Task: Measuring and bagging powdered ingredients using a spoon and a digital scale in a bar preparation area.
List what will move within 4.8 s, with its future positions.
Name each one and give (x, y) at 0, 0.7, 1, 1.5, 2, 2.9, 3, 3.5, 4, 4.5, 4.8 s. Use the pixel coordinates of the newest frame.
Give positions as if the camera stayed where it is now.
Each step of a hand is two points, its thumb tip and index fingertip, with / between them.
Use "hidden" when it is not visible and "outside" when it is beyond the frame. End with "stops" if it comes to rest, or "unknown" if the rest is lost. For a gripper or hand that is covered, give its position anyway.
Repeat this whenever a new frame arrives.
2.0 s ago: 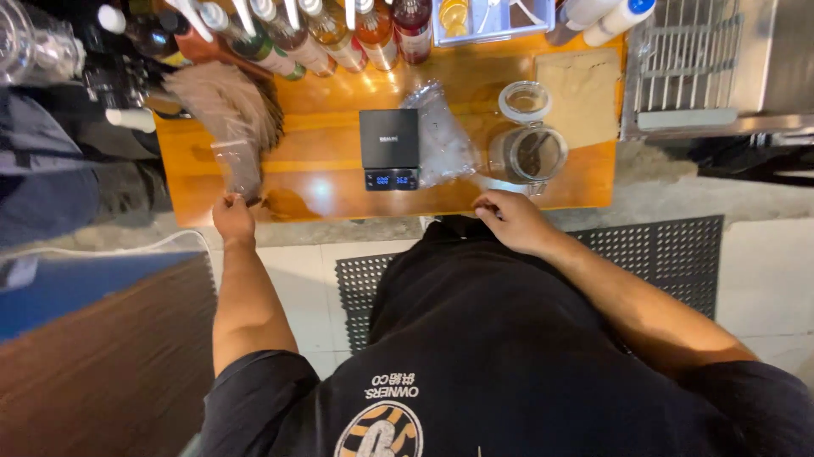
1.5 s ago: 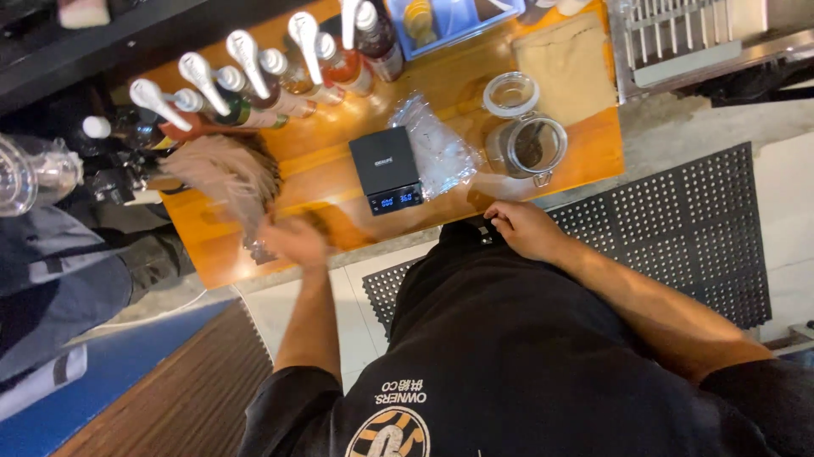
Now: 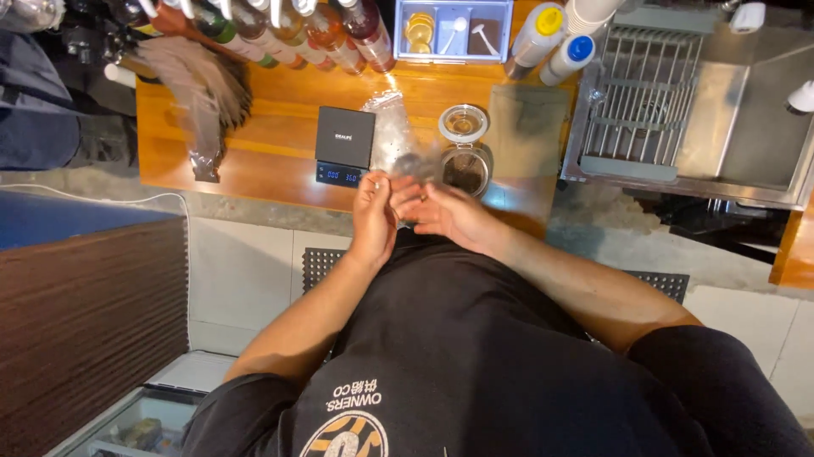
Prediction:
small clear plastic bag: (410, 171) (449, 170) (447, 166) (423, 191) (419, 205) (414, 205) (415, 209) (404, 203) (394, 193) stops
left hand: (383, 178)/(386, 177) (445, 175)/(451, 170) (447, 177)/(440, 174) (426, 196)/(413, 191) (427, 215)/(420, 211) (418, 223)/(431, 188) (423, 227)/(437, 198) (415, 220)/(424, 204) (405, 205)/(414, 193) (403, 195)/(413, 189) (401, 192)/(413, 188)
right hand: (427, 185)/(412, 192) (448, 189)/(445, 189) (469, 186)/(471, 168) (428, 192)/(427, 192) (426, 213)/(425, 212) (424, 213)/(419, 197) (420, 209)/(410, 198) (460, 175)/(457, 170) (452, 177)/(455, 173) (456, 174)/(460, 180) (454, 175)/(451, 185)

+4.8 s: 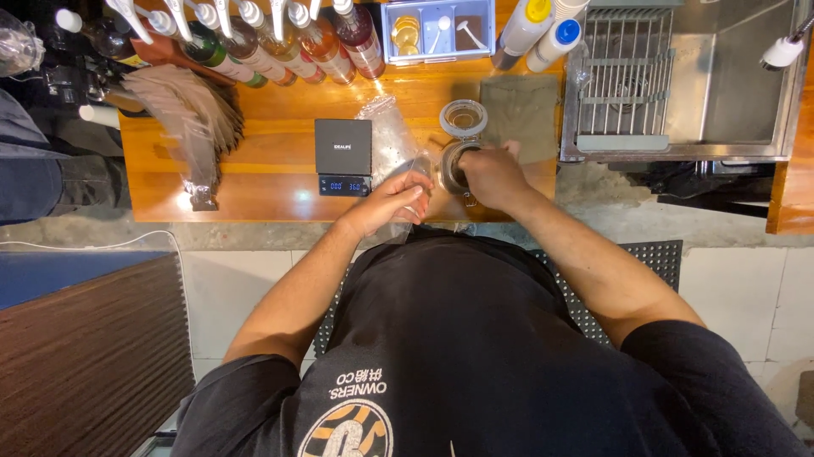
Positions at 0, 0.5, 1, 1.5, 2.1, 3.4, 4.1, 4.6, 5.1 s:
small clear plastic bag: (410, 193) (422, 191) (437, 184) (447, 186) (412, 193) (423, 190) (447, 193) (416, 203) (412, 201)
long metal spoon: (463, 163) (509, 158) (540, 145) (518, 138) (487, 152) (522, 154) (497, 156) (495, 151) (481, 165)
left hand: (421, 188)/(430, 184) (421, 168)/(441, 182) (433, 158)/(453, 181) (451, 159)/(474, 180) (414, 162)/(437, 169) (429, 160)/(449, 174) (454, 162)/(476, 177) (417, 168)/(442, 178) (408, 167)/(434, 176)
right hand: (468, 166)/(466, 176) (541, 139)/(527, 145) (585, 129)/(567, 134) (547, 116)/(531, 125) (500, 138)/(492, 142) (559, 138)/(542, 144) (515, 140)/(502, 143) (510, 129)/(507, 140) (501, 145)/(493, 148)

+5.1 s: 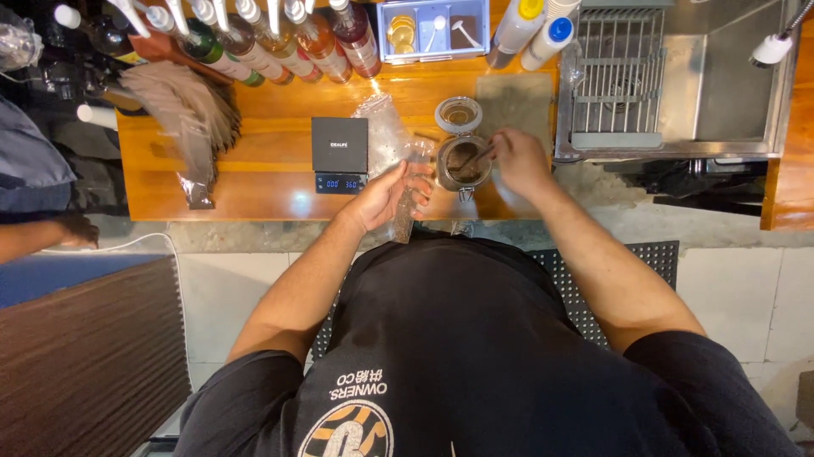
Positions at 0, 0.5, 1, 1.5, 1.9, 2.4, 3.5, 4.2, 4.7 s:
small clear plastic bag: (407, 196) (425, 189) (424, 193) (430, 191) (417, 191) (471, 169) (501, 172) (491, 169) (492, 170)
long metal spoon: (476, 159) (514, 151) (524, 130) (501, 123) (469, 160) hidden hidden hidden hidden
left hand: (403, 161)/(429, 170) (425, 154)/(448, 168) (428, 162)/(449, 177) (431, 158)/(453, 174) (416, 157)/(440, 162) (487, 196)/(512, 174) (473, 176)/(489, 180) (494, 204)/(496, 174) (499, 206)/(497, 188)
right hand: (495, 140)/(487, 143) (558, 132)/(540, 139) (577, 111)/(558, 115) (552, 105)/(533, 106) (478, 156)/(478, 147) (482, 156)/(488, 154) (538, 140)/(540, 148) (513, 159)/(520, 161) (515, 161)/(518, 164)

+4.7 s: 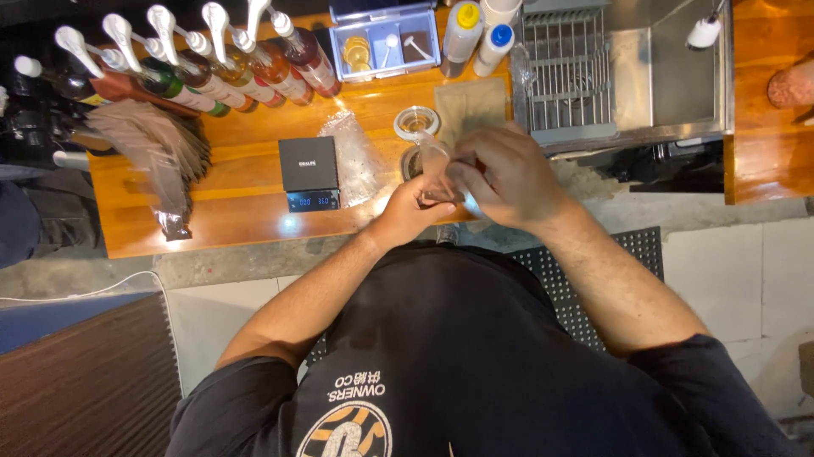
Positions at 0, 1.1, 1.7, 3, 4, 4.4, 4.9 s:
small clear plastic bag: (438, 171) (393, 177) (214, 246) (156, 189) (169, 193) stops
left hand: (456, 206)/(453, 190) (405, 192)/(406, 186) (206, 246)/(207, 246) (158, 220)/(152, 217) (213, 227)/(174, 222) (242, 253)/(211, 229) (270, 231)/(259, 212)
right hand: (451, 159)/(454, 162) (392, 176)/(389, 177) (355, 191)/(349, 185) (352, 211)/(355, 209) (359, 219)/(359, 203) (360, 189)/(369, 166) (364, 188)/(371, 187)

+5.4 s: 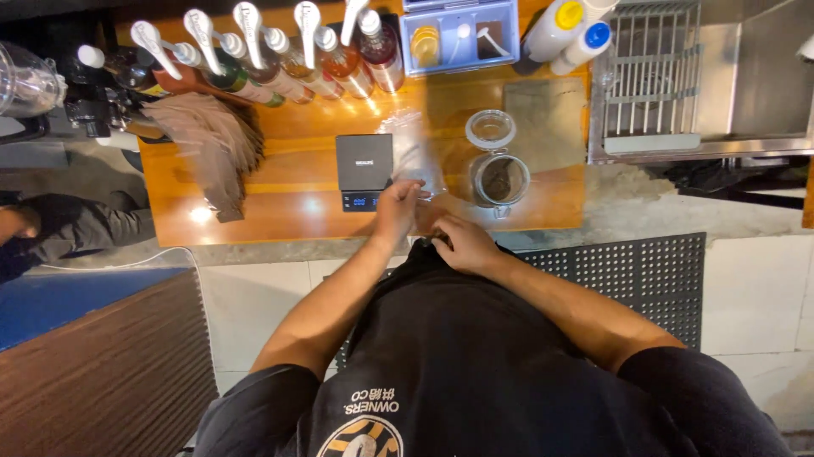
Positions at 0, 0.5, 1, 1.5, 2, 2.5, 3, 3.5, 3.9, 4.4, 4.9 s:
small clear plastic bag: (422, 209) (471, 224) (491, 228) (514, 236) (535, 231) (530, 219) (512, 209) (503, 201) (497, 208) (497, 216) (493, 216)
left hand: (417, 184)/(425, 182) (466, 227)/(464, 223) (479, 225)/(483, 220) (504, 232)/(502, 227) (523, 227)/(519, 226) (517, 217)/(523, 212) (490, 215)/(497, 217) (483, 204)/(489, 206) (488, 208)/(494, 198) (493, 214)/(502, 200) (462, 242)/(468, 223)
right hand: (434, 238)/(434, 231) (475, 217)/(472, 211) (501, 221)/(499, 219) (524, 226)/(517, 222) (548, 218)/(544, 218) (554, 198)/(543, 214) (543, 191)/(546, 174) (513, 209)/(518, 188) (508, 210)/(510, 205) (503, 216)/(501, 214) (522, 211)/(521, 212)

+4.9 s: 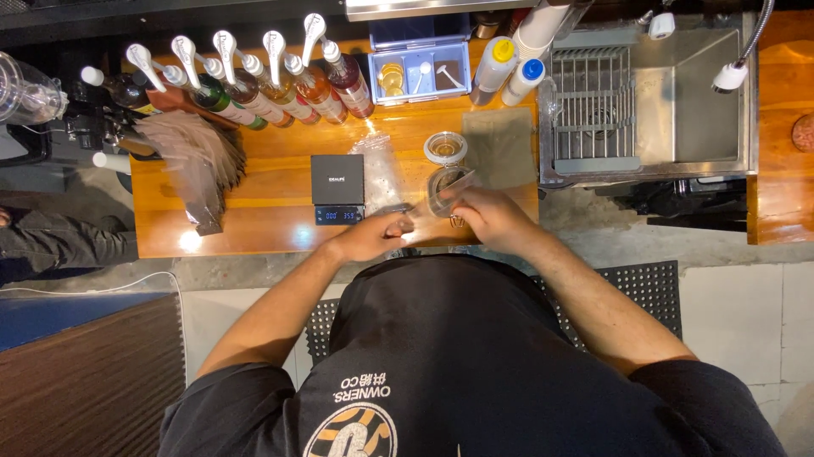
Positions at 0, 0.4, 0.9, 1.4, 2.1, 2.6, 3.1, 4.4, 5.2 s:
small clear plastic bag: (430, 216) (429, 213) (428, 212) (410, 211) (399, 211) (398, 212) (410, 210) (426, 211) (387, 216)
long metal spoon: (454, 182) (454, 182) hidden hidden (449, 184) (452, 191) (486, 181) (470, 165) (446, 188)
left hand: (405, 242)/(413, 226) (438, 230)/(440, 194) (433, 231)/(439, 212) (413, 228)/(419, 208) (405, 218)/(412, 202) (393, 200)/(409, 198) (405, 193)/(426, 195) (423, 184)/(446, 191) (383, 191)/(405, 187)
right hand: (449, 208)/(450, 209) (433, 222)/(438, 226) (440, 199)/(439, 198) (457, 178)/(456, 178) (443, 185)/(449, 190) (454, 186)/(455, 193) (514, 163)/(502, 169) (496, 142)/(482, 149) (447, 195)/(450, 207)

